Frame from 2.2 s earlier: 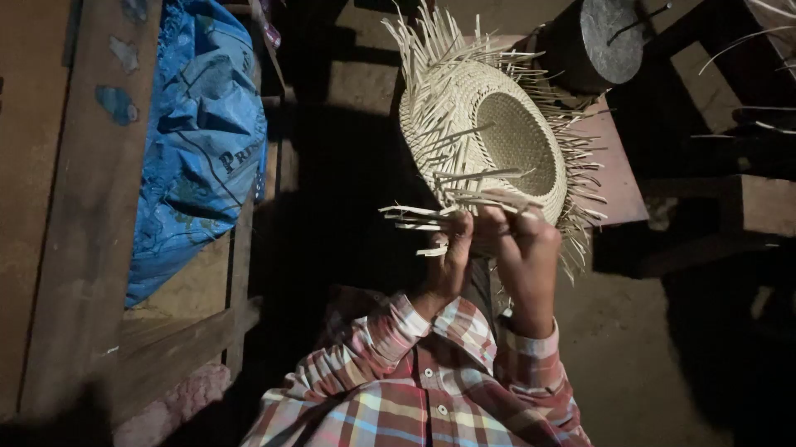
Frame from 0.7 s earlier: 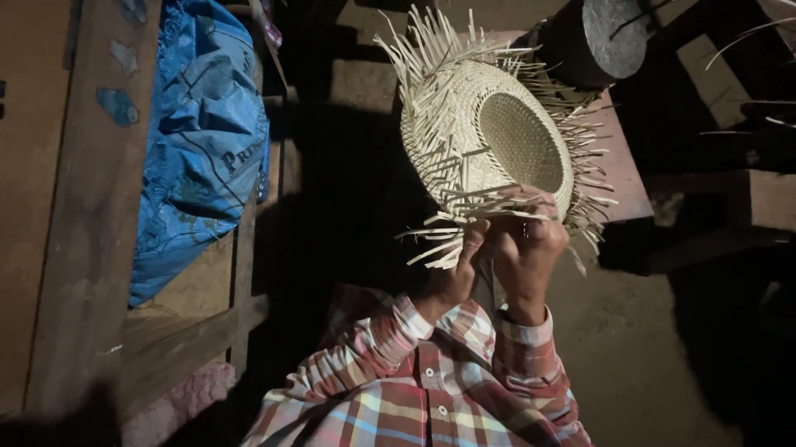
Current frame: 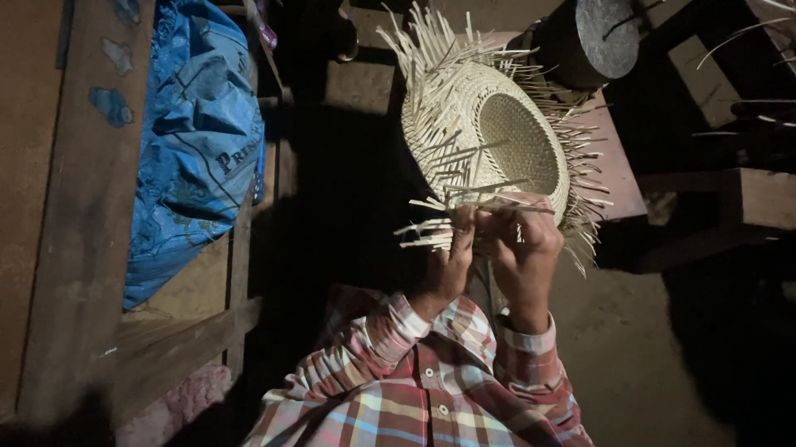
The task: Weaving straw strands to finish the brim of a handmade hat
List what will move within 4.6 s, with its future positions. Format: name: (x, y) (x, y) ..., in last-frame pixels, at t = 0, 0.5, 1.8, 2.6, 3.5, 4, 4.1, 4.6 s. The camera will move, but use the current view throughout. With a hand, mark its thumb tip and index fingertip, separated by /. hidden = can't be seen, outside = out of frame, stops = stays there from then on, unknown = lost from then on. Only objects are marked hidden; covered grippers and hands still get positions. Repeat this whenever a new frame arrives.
left hand: (459, 228)/(461, 225) (470, 224)/(466, 212) (479, 223)/(477, 216) (480, 229)/(491, 227) (489, 213)/(484, 212) (510, 236)/(505, 243) (504, 234)/(505, 236) (488, 225)/(493, 223)
right hand: (486, 222)/(496, 230) (502, 193)/(502, 190) (488, 207)/(495, 212) (494, 220)/(492, 214) (488, 205)/(498, 211) (520, 211)/(523, 208) (524, 209)/(530, 209) (496, 217)/(506, 221)

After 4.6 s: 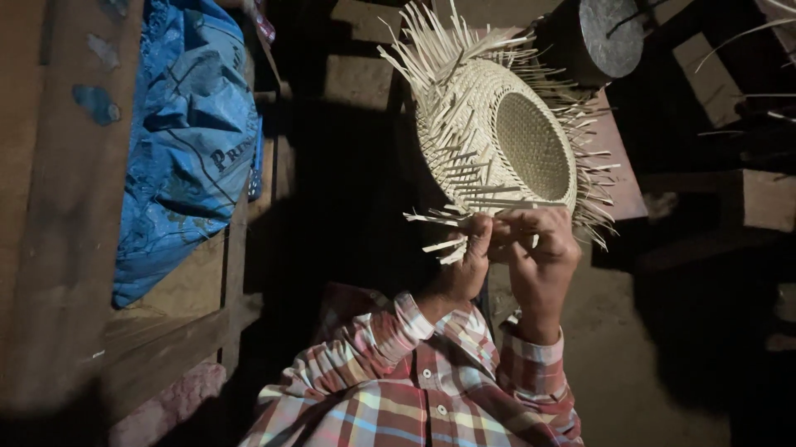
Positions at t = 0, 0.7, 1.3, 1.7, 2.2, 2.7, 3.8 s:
left hand: (487, 226)/(492, 224) (492, 217)/(508, 229) (512, 231)/(509, 228) (487, 239)/(489, 225) (490, 231)/(473, 212) (501, 242)/(488, 221) (500, 239)/(492, 226)
right hand: (495, 219)/(505, 223) (492, 224)/(507, 228) (516, 217)/(521, 217) (503, 223)/(508, 227) (514, 213)/(518, 203) (510, 215)/(513, 214) (519, 214)/(517, 215)

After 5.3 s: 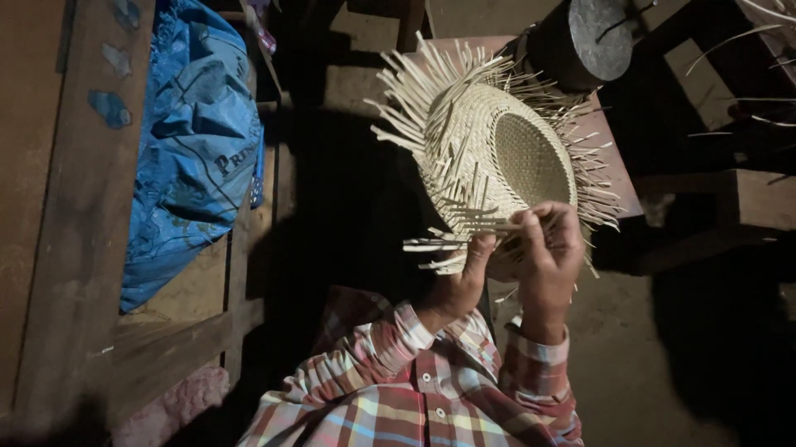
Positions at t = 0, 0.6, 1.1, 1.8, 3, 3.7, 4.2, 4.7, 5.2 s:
woven straw hat: (500, 165) (498, 168) (497, 165) (504, 166) (491, 138) (501, 139) (500, 146) (505, 142) (506, 147)
left hand: (506, 237)/(488, 221) (499, 241)/(505, 233) (478, 226)/(488, 231) (500, 248)/(476, 231) (463, 214)/(462, 215) (487, 221)/(489, 213) (490, 233)/(499, 232) (482, 212)/(473, 205) (490, 219)/(503, 221)
right hand: (526, 214)/(526, 213) (515, 225)/(514, 224) (503, 219)/(498, 215) (510, 218)/(512, 206) (488, 197)/(494, 185) (508, 192)/(507, 197) (506, 206)/(500, 205) (495, 200)/(494, 196) (501, 211)/(504, 212)

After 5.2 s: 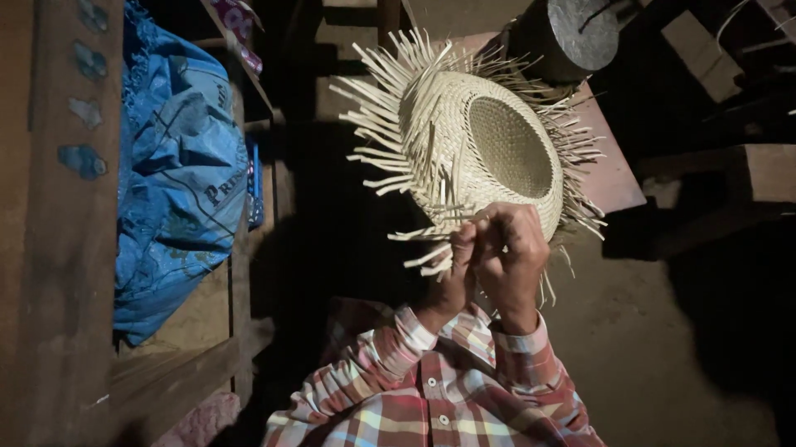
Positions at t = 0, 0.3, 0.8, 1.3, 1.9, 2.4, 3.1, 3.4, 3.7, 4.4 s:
left hand: (474, 228)/(488, 229) (475, 234)/(470, 226) (483, 237)/(492, 237) (471, 232)/(475, 242) (475, 239)/(472, 229) (482, 235)/(490, 233) (474, 235)/(471, 235) (485, 243)/(490, 231) (483, 248)/(482, 236) (488, 227)/(468, 215)
right hand: (482, 221)/(485, 222) (495, 214)/(494, 214) (483, 220)/(490, 226) (476, 225)/(481, 212) (500, 215)/(502, 209) (494, 221)/(499, 223) (482, 230)/(483, 227) (508, 212)/(506, 216) (485, 223)/(490, 216) (501, 215)/(498, 209)

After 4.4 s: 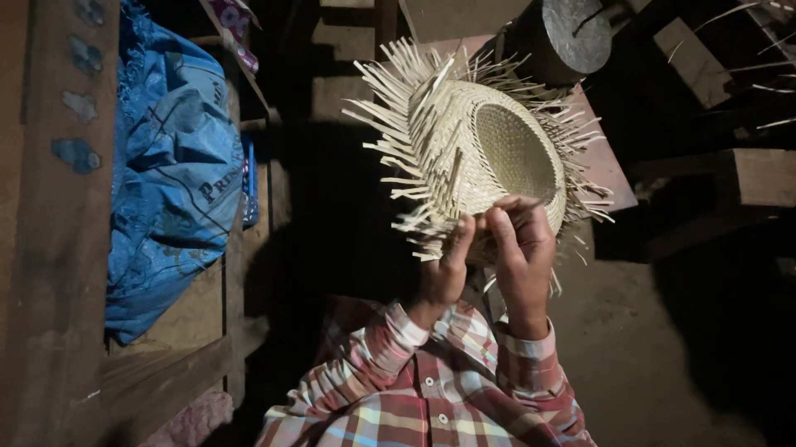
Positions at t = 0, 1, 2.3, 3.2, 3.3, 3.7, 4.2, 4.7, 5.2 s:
woven straw hat: (489, 159) (491, 160) (495, 161) (496, 165) (494, 165) (499, 168) (496, 169) (499, 167) (503, 170)
left hand: (483, 223)/(464, 212) (472, 238)/(472, 239) (485, 232)/(477, 234) (486, 246)/(490, 247) (480, 245)/(482, 237) (501, 255)/(487, 238) (478, 250)/(471, 241) (499, 243)/(478, 219) (496, 249)/(504, 239)
right hand: (497, 211)/(494, 205) (490, 216)/(494, 204) (484, 226)/(493, 219) (491, 232)/(497, 235) (486, 231)/(495, 236) (519, 216)/(522, 224) (484, 237)/(496, 231) (519, 215)/(518, 215) (504, 216)/(512, 223)

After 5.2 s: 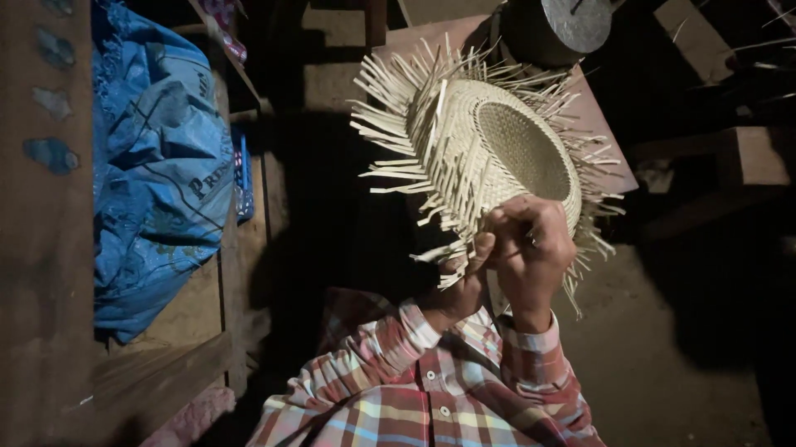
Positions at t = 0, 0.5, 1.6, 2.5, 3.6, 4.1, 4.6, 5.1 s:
woven straw hat: (495, 159) (497, 160) (494, 165) (493, 163) (495, 164) (497, 167) (505, 168) (471, 172)
left hand: (490, 240)/(498, 230) (482, 239)/(475, 230) (500, 243)/(503, 236) (488, 238)/(477, 235) (482, 244)/(487, 238) (481, 254)/(480, 233) (479, 244)/(494, 247) (442, 202)/(407, 184)
right hand: (497, 207)/(505, 214) (483, 226)/(496, 230) (499, 225)/(506, 225) (512, 210)/(511, 207) (486, 230)/(495, 231) (506, 226)/(498, 215) (493, 239)/(493, 231) (634, 191)/(639, 193)

